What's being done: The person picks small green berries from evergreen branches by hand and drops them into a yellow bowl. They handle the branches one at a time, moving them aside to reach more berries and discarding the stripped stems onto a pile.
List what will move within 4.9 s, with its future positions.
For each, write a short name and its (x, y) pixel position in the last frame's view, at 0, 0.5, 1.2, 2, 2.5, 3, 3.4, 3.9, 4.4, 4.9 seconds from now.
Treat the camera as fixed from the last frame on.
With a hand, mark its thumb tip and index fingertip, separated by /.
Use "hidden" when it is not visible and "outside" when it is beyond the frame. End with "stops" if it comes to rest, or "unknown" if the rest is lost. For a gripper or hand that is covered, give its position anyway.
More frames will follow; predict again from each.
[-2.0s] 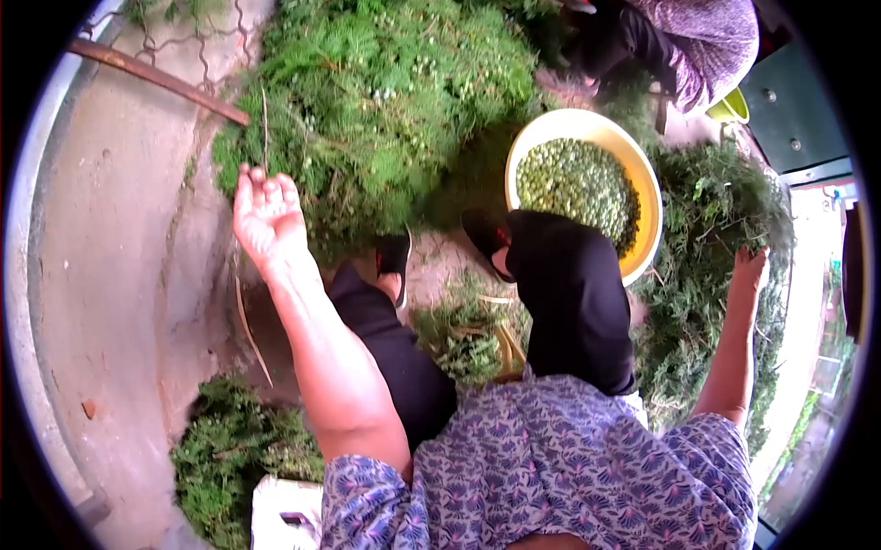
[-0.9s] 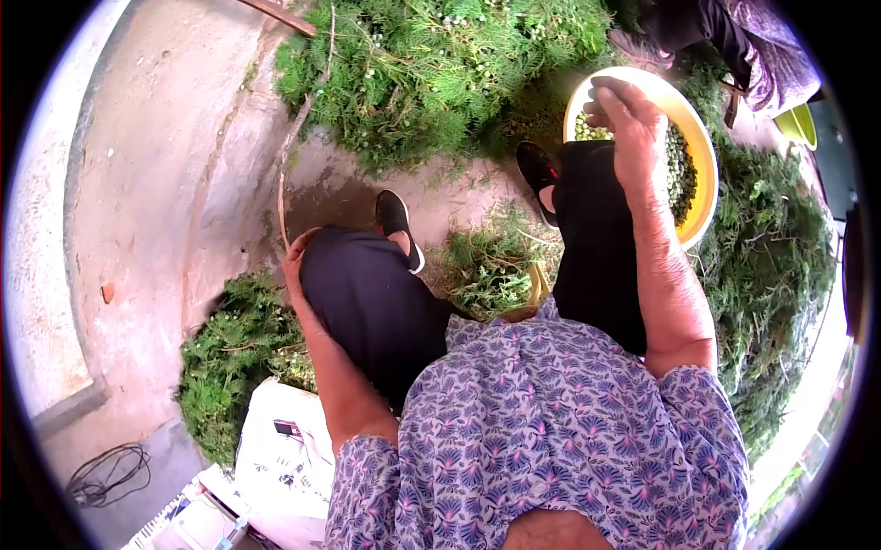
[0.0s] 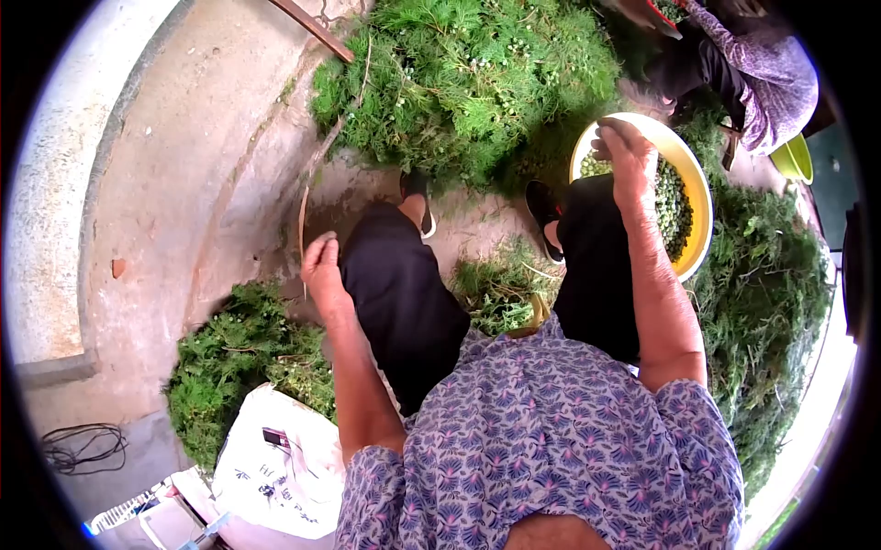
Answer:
forked evergreen branch with pale stem: hidden (393, 69) (397, 83) (355, 79) (352, 86) (383, 47) (407, 48) (414, 50) (453, 38) (486, 38)
left hand: (333, 240)/(331, 232) (363, 89)/(373, 87) (366, 94)/(376, 92) (344, 106)/(343, 106) (363, 90)/(369, 89) (406, 61)/(401, 55) (420, 61)/(419, 58) (394, 52)/(401, 51) (474, 78)/(472, 69) (488, 86)/(490, 75)
right hand: (605, 128)/(598, 120) (498, 162)/(498, 160) (417, 104)/(425, 94) (425, 100)/(427, 104) (416, 121)/(413, 118) (439, 78)/(436, 76) (441, 69)/(437, 72) (456, 55)/(450, 54) (474, 44)/(471, 50) (531, 28)/(523, 30)

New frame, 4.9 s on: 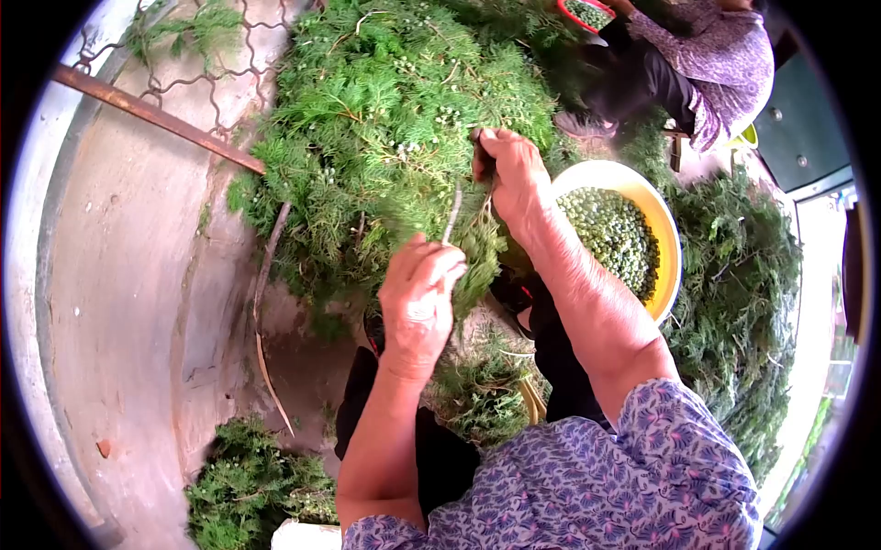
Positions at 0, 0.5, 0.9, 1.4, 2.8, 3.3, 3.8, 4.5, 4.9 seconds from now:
forked evergreen branch with pale stem: (447, 220) (396, 190) (350, 212) (368, 210) (384, 216) (372, 211) (371, 212) (403, 214) (396, 223)
small leafy evergreen offshoot: (479, 247) (454, 81) hidden hidden hidden hidden hidden hidden hidden
left hand: (450, 260)/(451, 247) (415, 229)/(415, 208) (363, 228)/(373, 220) (398, 229)/(400, 234) (400, 238)/(416, 244) (349, 236)/(377, 243) (309, 253)/(335, 247) (393, 233)/(391, 223) (388, 237)/(387, 225)
right hand: (483, 131)/(473, 137) (454, 196)/(438, 193) (395, 330)/(379, 329) (404, 213)/(400, 210) (410, 216)/(395, 204) (492, 147)/(479, 149) (596, 204)/(582, 205) (423, 273)/(428, 272) (458, 198)/(455, 190)

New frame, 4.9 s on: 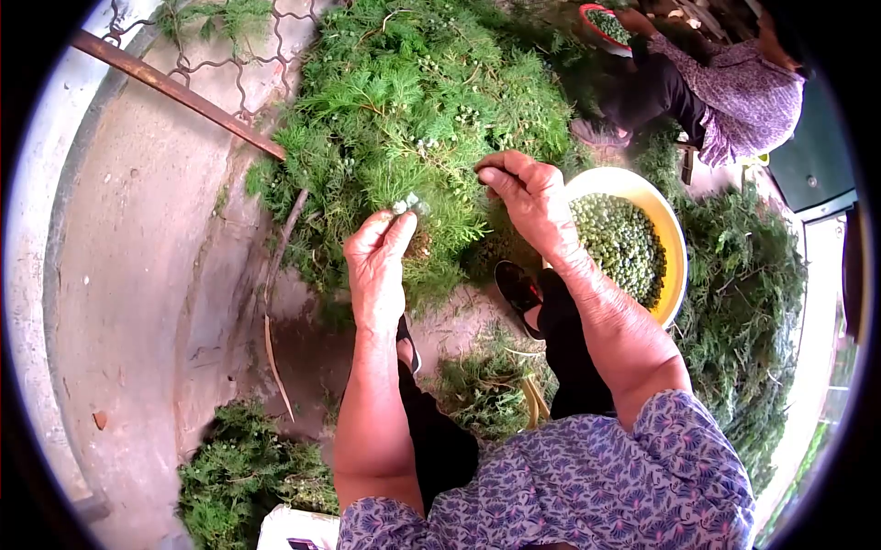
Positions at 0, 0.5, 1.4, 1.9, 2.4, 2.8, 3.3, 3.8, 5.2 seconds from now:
forked evergreen branch with pale stem: (413, 213) (419, 214) (390, 211) stops
leafy evergreen sprig with thin stem: hidden hidden (404, 346) (517, 446) (481, 442) (578, 417) (541, 437) (437, 443) hidden
left hand: (409, 219)/(409, 208) (431, 225)/(433, 227) (389, 309)/(408, 305) (493, 401)/(504, 403) (446, 417)/(451, 406) (565, 397)/(561, 401) (513, 419)/(525, 430) (364, 447)/(388, 457) (312, 334)/(317, 328)
right hand: (477, 187)/(475, 180) (445, 201)/(437, 205) (631, 241)/(632, 213) (557, 404)/(547, 399) (578, 467)/(581, 440) (592, 411)/(599, 397) (660, 302)/(659, 291) (515, 444)/(502, 420) (753, 317)/(751, 313)

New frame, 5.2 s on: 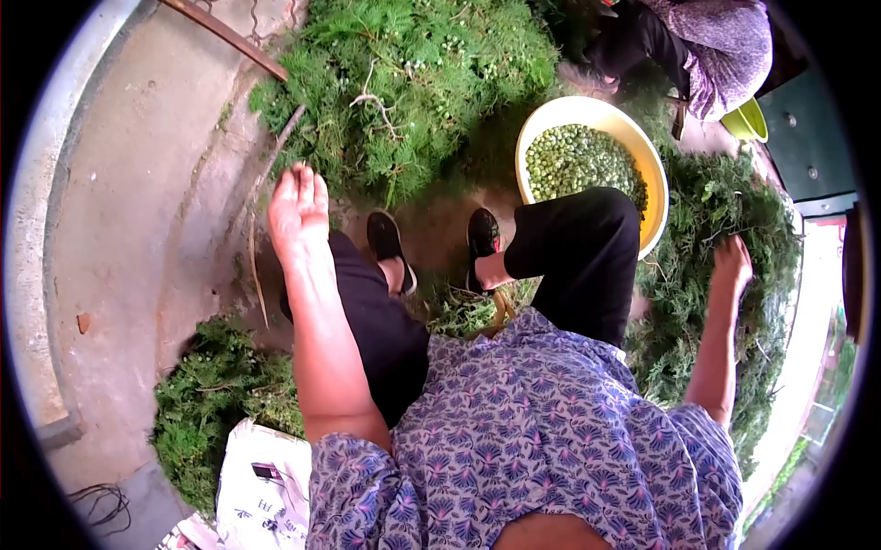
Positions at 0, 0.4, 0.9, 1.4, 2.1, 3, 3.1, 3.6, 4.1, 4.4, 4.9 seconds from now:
fan-shaped evergreen sprig: hidden hidden (395, 160) (420, 124) (372, 220) (394, 233) (397, 231) (496, 221) hidden hidden hidden
left hand: (284, 174)/(289, 169) (267, 164)/(272, 160) (261, 157)/(265, 149) (322, 161)/(324, 154) (412, 222)/(415, 214) (414, 235)/(442, 227) (421, 232)/(448, 222) (362, 226)/(367, 222) (260, 172)/(269, 167) (241, 184)/(248, 180) (231, 221)/(236, 210)
right hand: (735, 239)/(733, 237) (446, 174)/(441, 171) (400, 187)/(401, 180) (456, 123)/(451, 121) (450, 227)/(453, 209) (597, 163)/(599, 145) (579, 171)/(574, 160) (548, 234)/(547, 240) (643, 184)/(643, 174) (423, 219)/(419, 219) (390, 222)/(389, 217)

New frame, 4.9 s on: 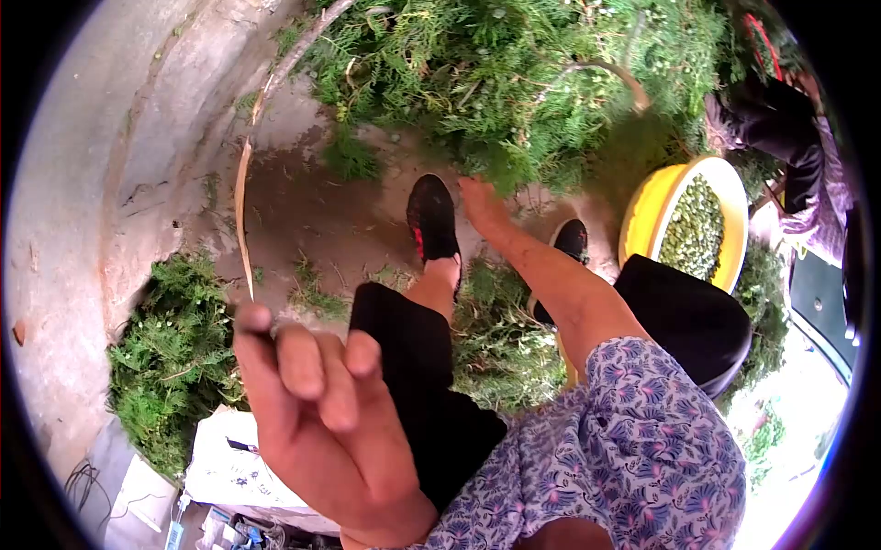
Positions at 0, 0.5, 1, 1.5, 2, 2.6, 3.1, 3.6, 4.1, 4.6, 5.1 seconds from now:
small evergreen sprig with berries: hidden hidden hidden hidden (445, 177) (414, 156) (407, 153) (523, 308) (665, 436) (647, 452) (591, 394)
left hand: (238, 348)/(250, 313) (234, 356)/(249, 325) (227, 355)/(244, 325) (234, 350)/(255, 316) (219, 357)/(232, 323) (217, 359)/(227, 321) (223, 348)/(239, 308) (515, 342)/(482, 295) (616, 490)/(635, 461) (639, 468)/(640, 464) (587, 395)/(590, 380)
right hand: (465, 196)/(464, 188) (453, 166)/(454, 157) (461, 152)/(459, 144) (463, 167)/(467, 161) (465, 183)/(462, 174) (415, 154)/(414, 145) (405, 140)/(404, 135) (531, 327)/(530, 306) (677, 428)/(683, 424) (682, 422)/(684, 414) (743, 383)/(744, 375)

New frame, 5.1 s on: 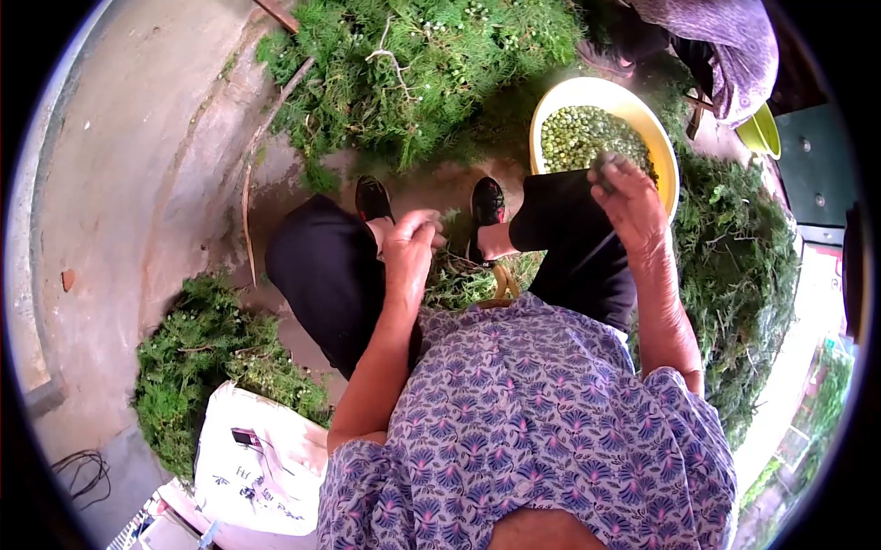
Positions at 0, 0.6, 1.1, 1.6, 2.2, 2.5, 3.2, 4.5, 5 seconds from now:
forked evergreen branch with pale stem: (387, 55) (387, 55) (390, 52) (391, 36) (369, 51) (350, 74) (378, 84) (380, 81) (389, 86)
left hand: (437, 225)/(438, 216) (349, 119)/(350, 110) (281, 72)/(280, 71) (269, 75)/(269, 74) (297, 32)/(310, 29) (300, 30)/(306, 26) (374, 25)/(372, 27) (404, 28)/(403, 35) (379, 29)/(385, 27)
right hand: (611, 165)/(603, 157) (632, 75)/(626, 63) (378, 38)/(398, 41) (431, 25)/(433, 33) (413, 61)/(400, 66) (381, 90)/(389, 95) (388, 25)/(386, 11) (411, 12)/(397, 1) (406, 11)/(399, 7)

